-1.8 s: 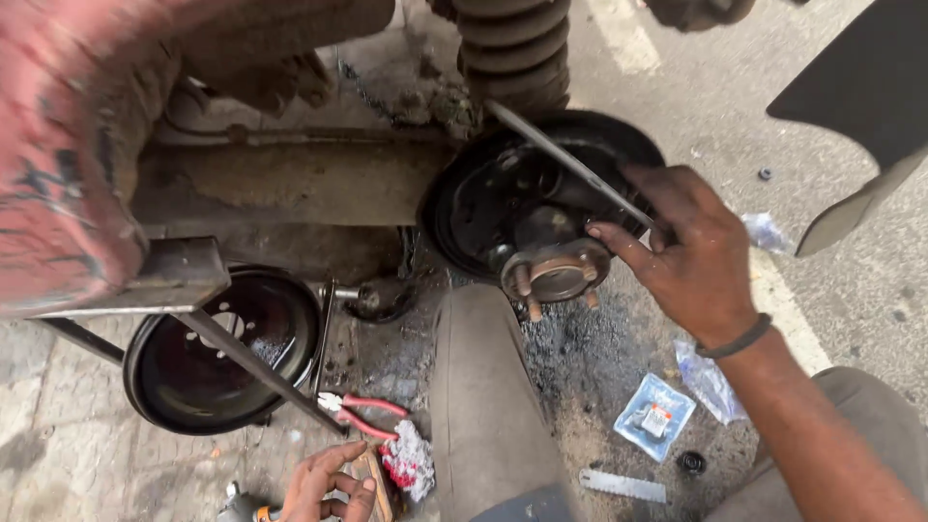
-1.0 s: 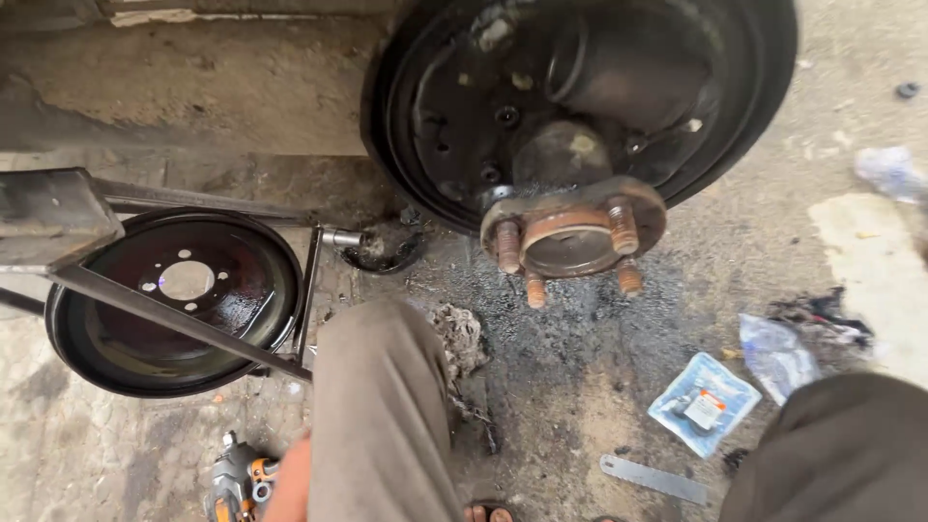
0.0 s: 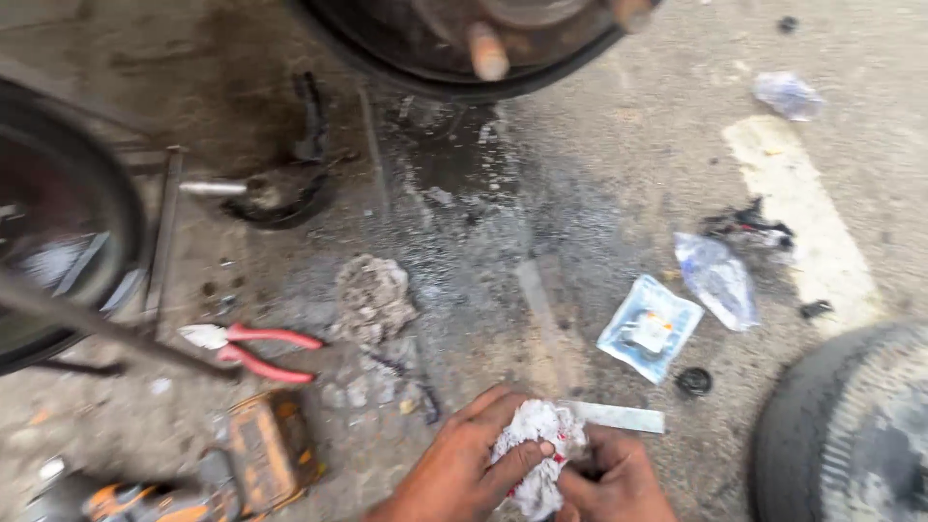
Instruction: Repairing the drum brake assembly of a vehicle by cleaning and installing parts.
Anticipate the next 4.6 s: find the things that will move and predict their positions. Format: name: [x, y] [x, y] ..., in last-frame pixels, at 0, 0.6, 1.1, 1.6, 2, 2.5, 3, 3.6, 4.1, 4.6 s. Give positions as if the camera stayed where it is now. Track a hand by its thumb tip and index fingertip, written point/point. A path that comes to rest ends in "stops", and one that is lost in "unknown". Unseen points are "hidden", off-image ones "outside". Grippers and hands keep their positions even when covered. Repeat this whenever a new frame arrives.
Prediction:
long screwdriver with red handle: [558, 355] outside [819, 361] [638, 296] [625, 360] [615, 371] [660, 378] [710, 400] [633, 404] hidden
white and red cleaning rag: [539, 452] [477, 434] [465, 446] [502, 447] [533, 461] [525, 479] [472, 397] hidden hidden [529, 461]
blue parts packet with orange label: [650, 328] [650, 328] [650, 328] [611, 345] [570, 400] [552, 403] [522, 378] [546, 351] stops
black rubber ring seal: hidden hidden hidden hidden hidden hidden [633, 385] [680, 415] [606, 446] [535, 408]
left hand: [544, 455]/[543, 411] [467, 440]/[497, 400] [471, 447]/[476, 413] [547, 456]/[523, 435] [562, 408]/[567, 400] [553, 418]/[562, 407] [509, 404]/[477, 359] unknown
right hand: [555, 463]/[553, 436] outside [846, 404]/[864, 389] [630, 341]/[642, 313] [626, 393]/[604, 376] [591, 403]/[587, 394] [641, 401]/[635, 398] [691, 424]/[684, 415] [616, 449]/[613, 434] [907, 488]/[909, 459]

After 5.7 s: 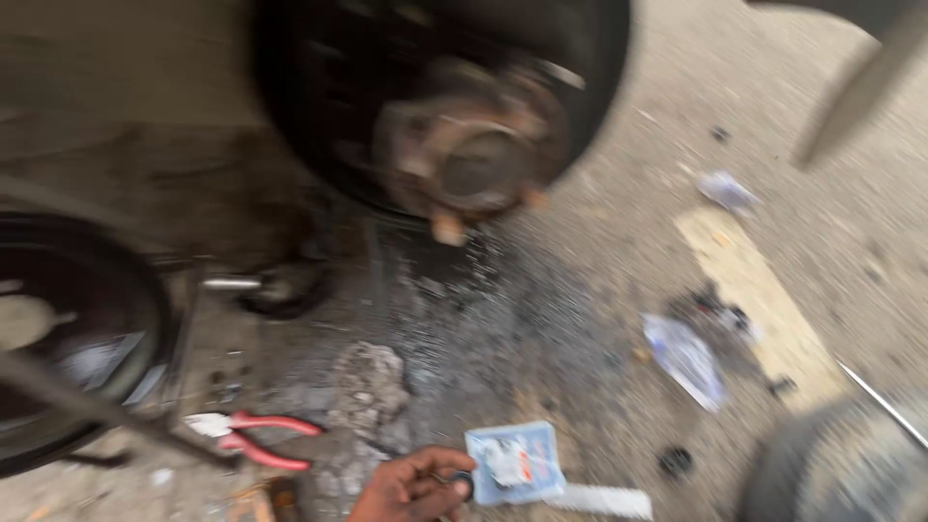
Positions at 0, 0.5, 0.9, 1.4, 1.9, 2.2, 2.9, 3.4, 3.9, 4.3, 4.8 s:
long screwdriver with red handle: hidden hidden [890, 40] outside outside [790, 7] outside [836, 2] outside [828, 2] [813, 4]
black rubber ring seal: [461, 484] [397, 444] [355, 321] outside outside outside outside outside outside [662, 13] [654, 11]
small metal brake piston: hidden hidden [846, 176] outside outside [648, 0] [664, 2] [676, 4] [675, 6] [661, 18] [653, 19]
left hand: [456, 487]/[461, 466] [393, 447]/[407, 424] [351, 327]/[381, 292] outside outside outside outside outside outside outside outside

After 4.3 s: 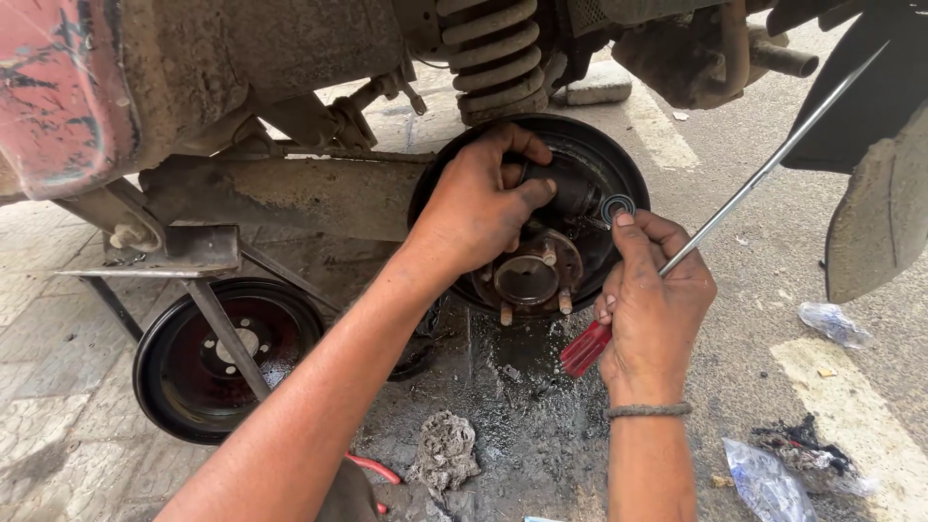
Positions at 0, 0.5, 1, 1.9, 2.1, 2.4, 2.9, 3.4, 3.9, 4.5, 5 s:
long screwdriver with red handle: [725, 212] [719, 211] [705, 214] [684, 412] [715, 460] outside [734, 450] [719, 423] [730, 420] [767, 397] [673, 402]
left hand: [550, 189]/[540, 159] [547, 169]/[528, 128] [620, 216]/[604, 102] [579, 171]/[543, 92] [591, 165]/[554, 84] [597, 163]/[560, 80] [596, 173]/[574, 92] [598, 179]/[571, 102] [597, 189]/[572, 110] [612, 195]/[582, 135] [612, 185]/[585, 136]
right hand: [622, 217]/[622, 225] [622, 215]/[615, 220] [622, 223]/[618, 230] [707, 400]/[680, 395] [737, 490]/[709, 466] outside outside outside/[785, 493] outside/[818, 512] outside/[854, 474] outside/[701, 460]

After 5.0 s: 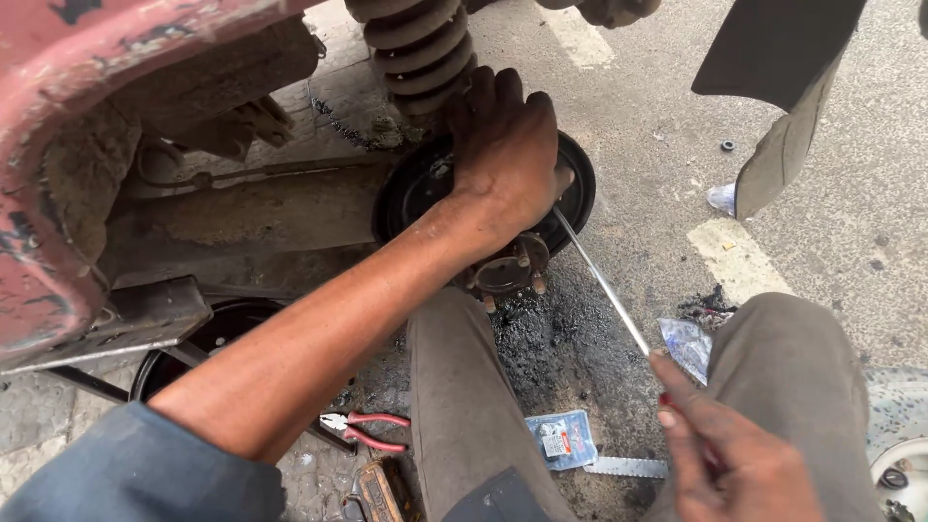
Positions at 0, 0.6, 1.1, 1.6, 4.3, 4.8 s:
long screwdriver with red handle: [635, 334] [596, 327] [611, 303] [646, 229] hidden [631, 471]
small metal brake piston: hidden hidden hidden hidden [713, 448] [656, 481]
left hand: [563, 175]/[533, 136] [563, 166]/[525, 118] [557, 161]/[522, 120] [546, 159]/[512, 122] outside [580, 516]/[578, 483]
right hand: [666, 418]/[659, 370] [614, 410]/[610, 356] [623, 362]/[629, 323] [704, 271]/[674, 231] [733, 464]/[730, 439] [624, 508]/[619, 491]

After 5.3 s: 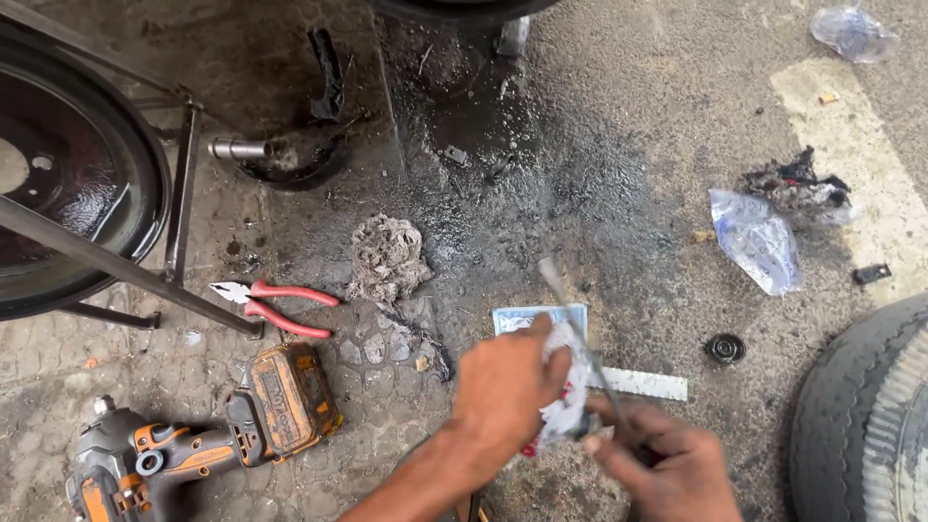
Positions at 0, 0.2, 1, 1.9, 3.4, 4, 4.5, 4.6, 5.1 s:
long screwdriver with red handle: [606, 391] [664, 382] outside hidden [622, 368] [721, 365] [834, 388] [853, 387] outside
white and red cleaning rag: [563, 389] [536, 389] [525, 455] stops
blue parts packet with orange label: [539, 325] [539, 325] [539, 325] [547, 356] [608, 384] [553, 355] stops
black rubber ring seal: hidden [599, 403] hidden hidden hidden outside outside outside hidden
black rubber ring seal: hidden hidden hidden hidden hidden [664, 376] [764, 383] [776, 382] [866, 373]
small metal brake piston: [589, 423] [608, 403] outside hidden hidden outside stops
left hand: [560, 354]/[543, 333] [533, 342]/[521, 327] [514, 463]/[532, 444] [531, 383]/[523, 317] [574, 401]/[592, 355] [613, 364]/[610, 318] [763, 385]/[754, 373] [784, 386]/[772, 377] outside
right hand: [587, 445]/[592, 415] [619, 421]/[616, 394] outside unknown

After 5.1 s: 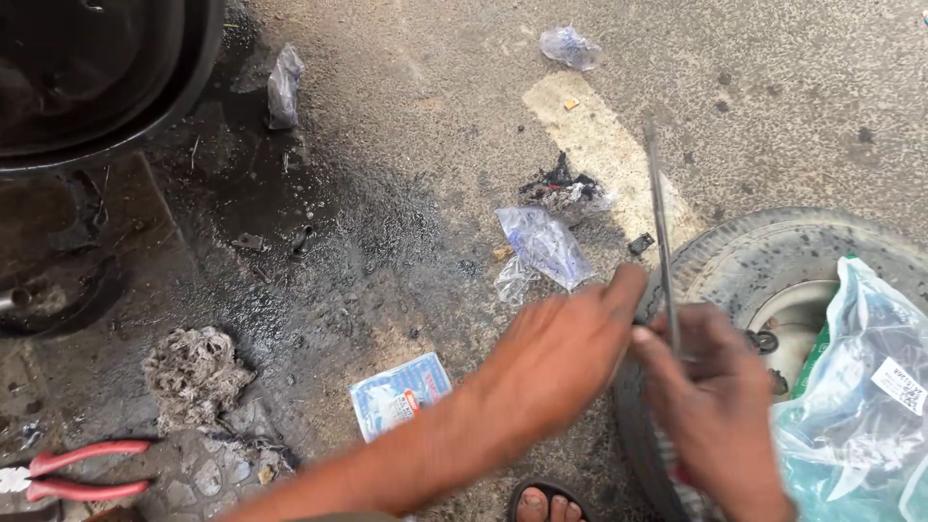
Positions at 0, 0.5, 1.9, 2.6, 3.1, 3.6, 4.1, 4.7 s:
long screwdriver with red handle: [671, 312] [762, 303] [739, 303] [785, 455] [808, 471] [788, 489] [764, 483] [749, 472]
black rubber ring seal: [600, 342] [661, 309] [723, 319] [729, 308] [738, 311] [743, 324] [733, 322] [731, 310]
left hand: [613, 314]/[620, 297] [644, 310]/[648, 314] [717, 316]/[729, 303] [725, 308]/[725, 288] [727, 312]/[719, 292] [738, 328]/[722, 299] [729, 325]/[715, 288] [729, 320]/[717, 284]
right hand: [650, 343]/[664, 334] [719, 336]/[741, 320] [726, 345]/[734, 310] outside/[795, 476] [807, 516]/[795, 477] [788, 511]/[764, 480] [771, 505]/[739, 475] [757, 495]/[721, 452]

